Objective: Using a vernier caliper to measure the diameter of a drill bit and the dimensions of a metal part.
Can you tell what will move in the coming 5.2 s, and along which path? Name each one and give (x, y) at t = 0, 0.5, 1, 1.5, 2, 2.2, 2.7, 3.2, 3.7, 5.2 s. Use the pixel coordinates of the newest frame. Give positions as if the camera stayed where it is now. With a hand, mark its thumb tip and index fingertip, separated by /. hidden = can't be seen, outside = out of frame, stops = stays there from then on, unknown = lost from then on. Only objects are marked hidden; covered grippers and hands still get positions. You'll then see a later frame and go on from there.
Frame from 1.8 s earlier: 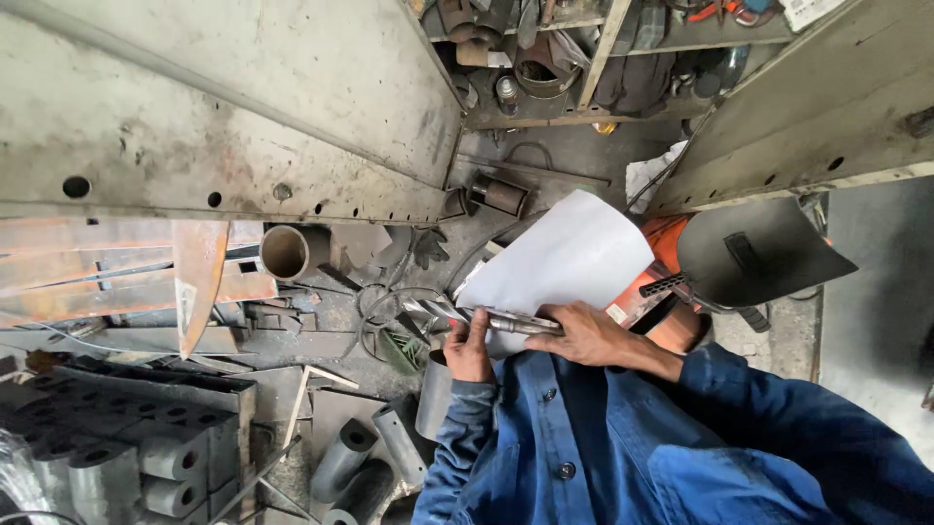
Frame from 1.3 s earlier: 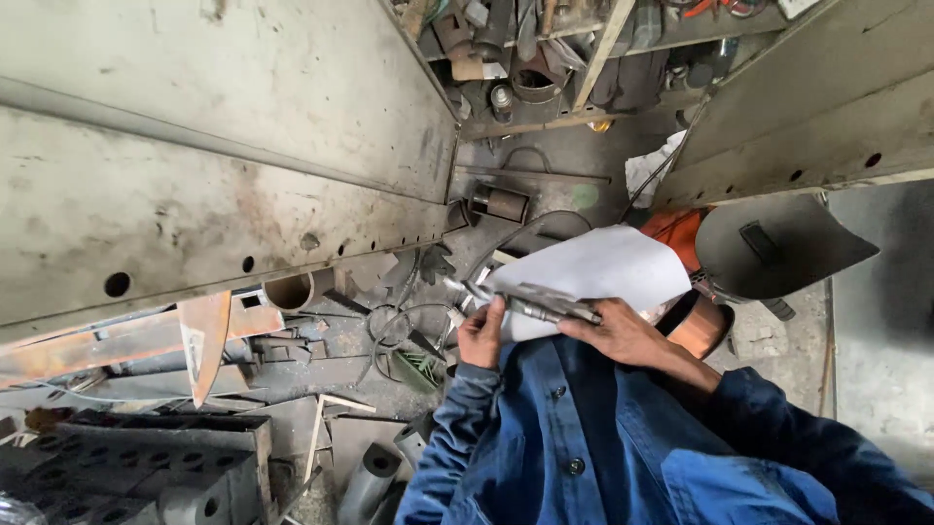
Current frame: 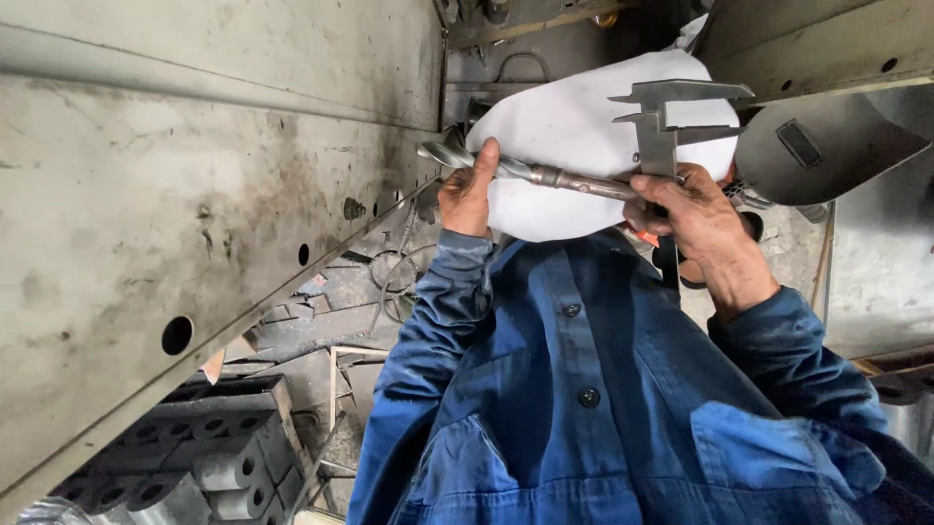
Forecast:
white paper sheet: (591, 143) (602, 178) (623, 90) outside (592, 25) (532, 74) (508, 96) (514, 65) (506, 66) (469, 107)
steel vernier caliper: (660, 182) (605, 247) (662, 178) (699, 27) outside outside outside outside outside outside
large twist drill bit with collared shank: (528, 172) (525, 203) (565, 123) outside outside outside outside outside hidden hidden
left hand: (488, 151)/(483, 185) (509, 177)/(495, 208) (545, 162)/(547, 156) (620, 63)/(618, 46) (527, 85)/(520, 71) (479, 125)/(478, 113) (481, 153)/(479, 143) (479, 126)/(479, 119) (463, 119)/(422, 113) (441, 168)/(437, 154)
right hand: (637, 182)/(625, 191) (578, 253)/(582, 244) (640, 183)/(627, 194) (686, 38)/(649, 69) outside outside outside outside outside outside

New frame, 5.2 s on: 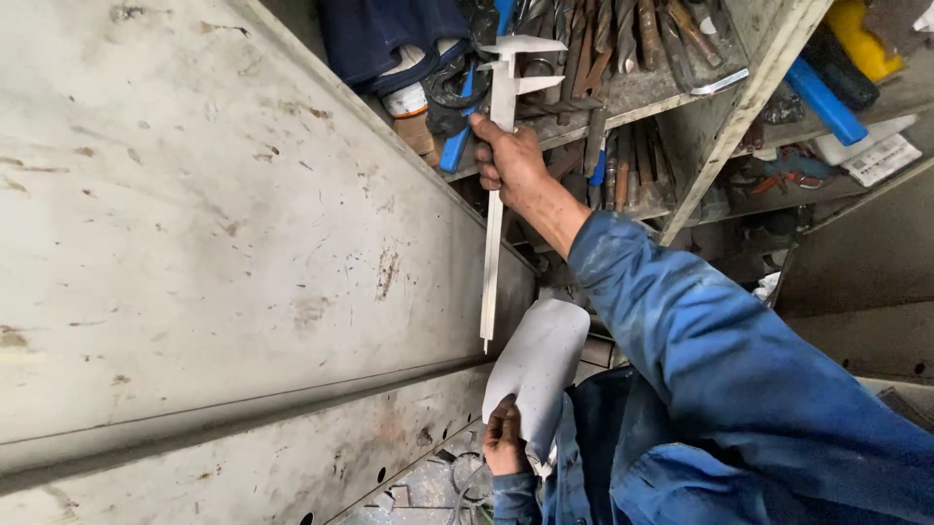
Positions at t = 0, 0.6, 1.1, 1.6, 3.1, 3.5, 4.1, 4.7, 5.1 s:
white paper sheet: (536, 367) (545, 351) (646, 226) (589, 279) (550, 278) (545, 281) (543, 281) (547, 283) (602, 292)
steel vernier caliper: (498, 175) (550, 183) (619, 346) (646, 331) (632, 344) (637, 342) (664, 345) (667, 344) (673, 341)
long twist drill bit with smooth shank: (537, 111) (553, 154) (522, 285) (529, 337) (569, 377) (570, 384) (563, 389) (562, 380) (581, 389)
left hand: (510, 411)/(510, 398) (504, 384)/(512, 372) (550, 302)/(567, 306) (562, 354)/(558, 351) (561, 369)/(544, 347) (559, 368)/(547, 352) (556, 363)/(541, 347) (561, 356)/(547, 347) (585, 385)/(574, 369)
right hand: (474, 121)/(481, 135) (519, 181)/(526, 202) (587, 374)/(585, 357) (646, 302)/(638, 349) (610, 372)/(619, 317) (610, 371)/(633, 335) (604, 379)/(636, 346) (600, 374)/(634, 344) (603, 364)/(633, 335)

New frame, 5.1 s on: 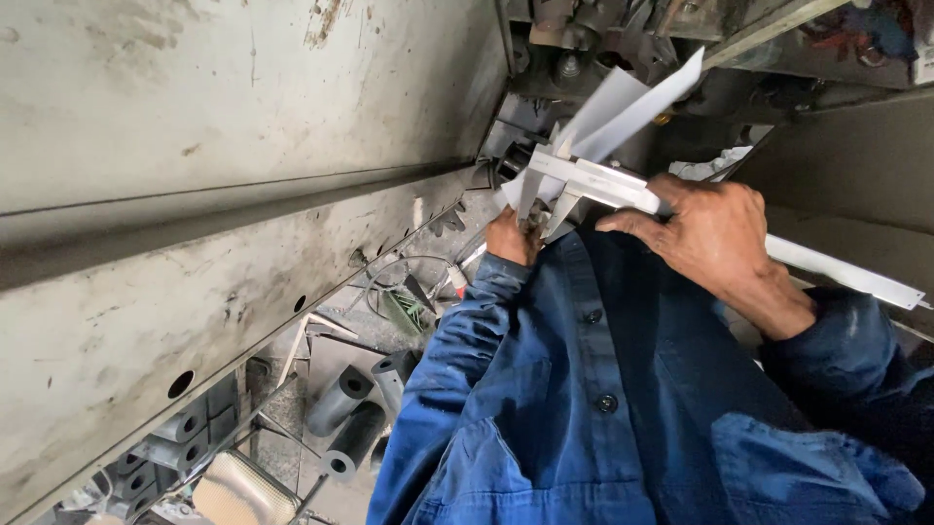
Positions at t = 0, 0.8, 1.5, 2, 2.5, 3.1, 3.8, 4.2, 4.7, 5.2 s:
white paper sheet: (606, 124) (627, 164) (612, 136) (609, 132) (602, 130) (597, 129) stops
steel vernier caliper: (700, 223) (714, 230) (707, 245) (709, 247) (701, 244) (696, 241) (681, 231) stops
left hand: (543, 227)/(537, 207) (575, 247)/(558, 230) (551, 240)/(547, 209) (553, 234)/(545, 204) (555, 222)/(537, 198) (548, 220)/(534, 197) (539, 219)/(526, 189) stops
right hand: (604, 227)/(648, 200) (632, 229)/(670, 212) (614, 251)/(646, 213) (611, 254)/(646, 216) (604, 256)/(653, 230) (597, 249)/(646, 226) (594, 246)/(633, 212) (594, 248)/(634, 213) (598, 248)/(639, 219) (599, 246)/(641, 223)

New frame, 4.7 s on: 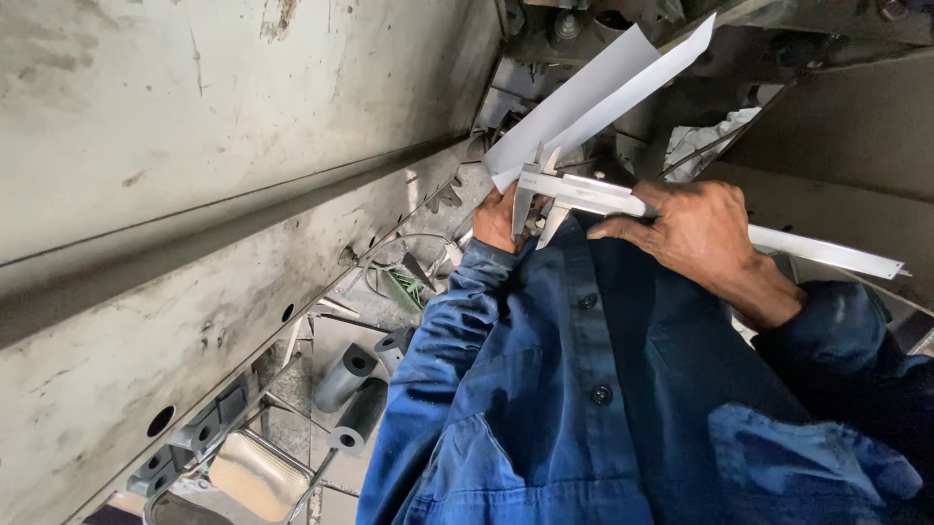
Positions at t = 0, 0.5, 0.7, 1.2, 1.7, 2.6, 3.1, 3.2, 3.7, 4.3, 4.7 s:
white paper sheet: (598, 98) (597, 99) (598, 99) (595, 102) (595, 100) (588, 101) (593, 101) (593, 101) (595, 105) (566, 124) (564, 86)
steel vernier caliper: (695, 222) (696, 222) (697, 222) (693, 223) (692, 221) (691, 221) (696, 224) (697, 225) (699, 229) (681, 228) (661, 247)
long twist drill bit with smooth shank: (534, 219) (534, 221) (535, 220) (536, 220) (539, 219) (534, 223) (536, 221) (536, 222) (537, 224) (515, 213) (489, 192)
left hand: (542, 199)/(525, 172) (542, 200)/(528, 174) (541, 201)/(529, 176) (540, 199)/(528, 174) (543, 196)/(529, 174) (541, 197)/(527, 175) (546, 199)/(530, 178) (546, 199)/(530, 179) (545, 205)/(532, 179) (534, 212)/(522, 212) (515, 192)/(511, 194)
right hand: (600, 239)/(644, 207) (601, 238)/(646, 211) (601, 238)/(646, 209) (600, 233)/(641, 202) (604, 225)/(645, 201) (601, 234)/(640, 195) (606, 237)/(647, 204) (608, 237)/(648, 204) (606, 242)/(646, 202) (621, 237)/(657, 198) (598, 237)/(619, 213)

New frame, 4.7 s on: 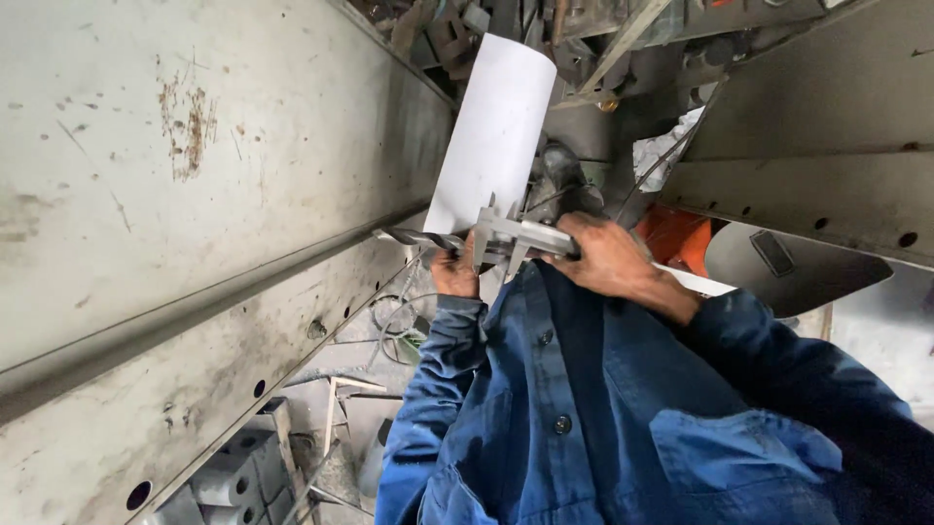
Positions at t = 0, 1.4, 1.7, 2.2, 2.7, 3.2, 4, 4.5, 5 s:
white paper sheet: (492, 139) (506, 227) (510, 243) (511, 264) (514, 270) (494, 275) (539, 249) (548, 207) (528, 216)
steel vernier caliper: (606, 255) (596, 315) (591, 326) (591, 336) (606, 339) (589, 329) (653, 273) (625, 271) (625, 261)
long twist drill bit with smooth shank: (452, 244) (504, 289) (505, 300) (500, 309) (514, 327) (537, 318) (541, 247) (523, 273) (507, 264)
left hand: (475, 238)/(473, 241) (442, 262)/(455, 267) (439, 266)/(450, 274) (433, 275)/(444, 282) (436, 276)/(446, 288) (428, 277)/(430, 288) (523, 263)/(525, 254) (526, 287)/(534, 274) (517, 274)/(520, 267)
right hand: (546, 260)/(561, 234) (558, 330)/(562, 312) (557, 343)/(564, 320) (553, 354)/(558, 331) (561, 363)/(561, 337) (571, 345)/(579, 329) (638, 284)/(623, 286) (609, 282)/(601, 298) (603, 279)/(591, 283)

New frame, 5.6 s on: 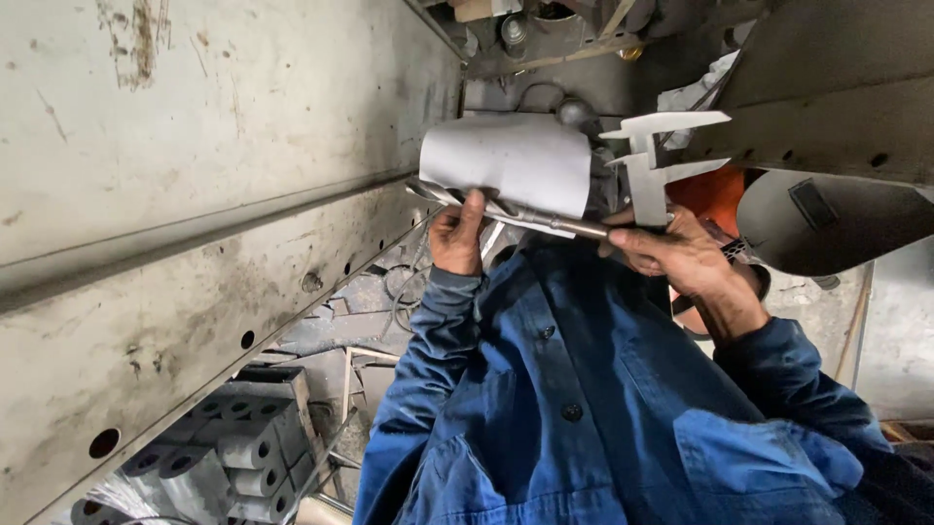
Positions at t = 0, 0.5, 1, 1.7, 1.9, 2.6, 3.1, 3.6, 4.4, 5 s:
white paper sheet: (508, 168) (516, 179) (534, 180) (527, 181) stops
steel vernier caliper: (649, 204) (631, 239) (606, 258) (591, 261) stops
left hand: (477, 199)/(482, 219) (488, 203)/(496, 211) (492, 202)/(500, 212) (500, 202)/(498, 229) (499, 200)/(505, 217) stops
right hand: (618, 237)/(606, 227) (602, 266)/(597, 260) (579, 285)/(578, 266) (569, 294)/(576, 264) (568, 293)/(578, 266) stops

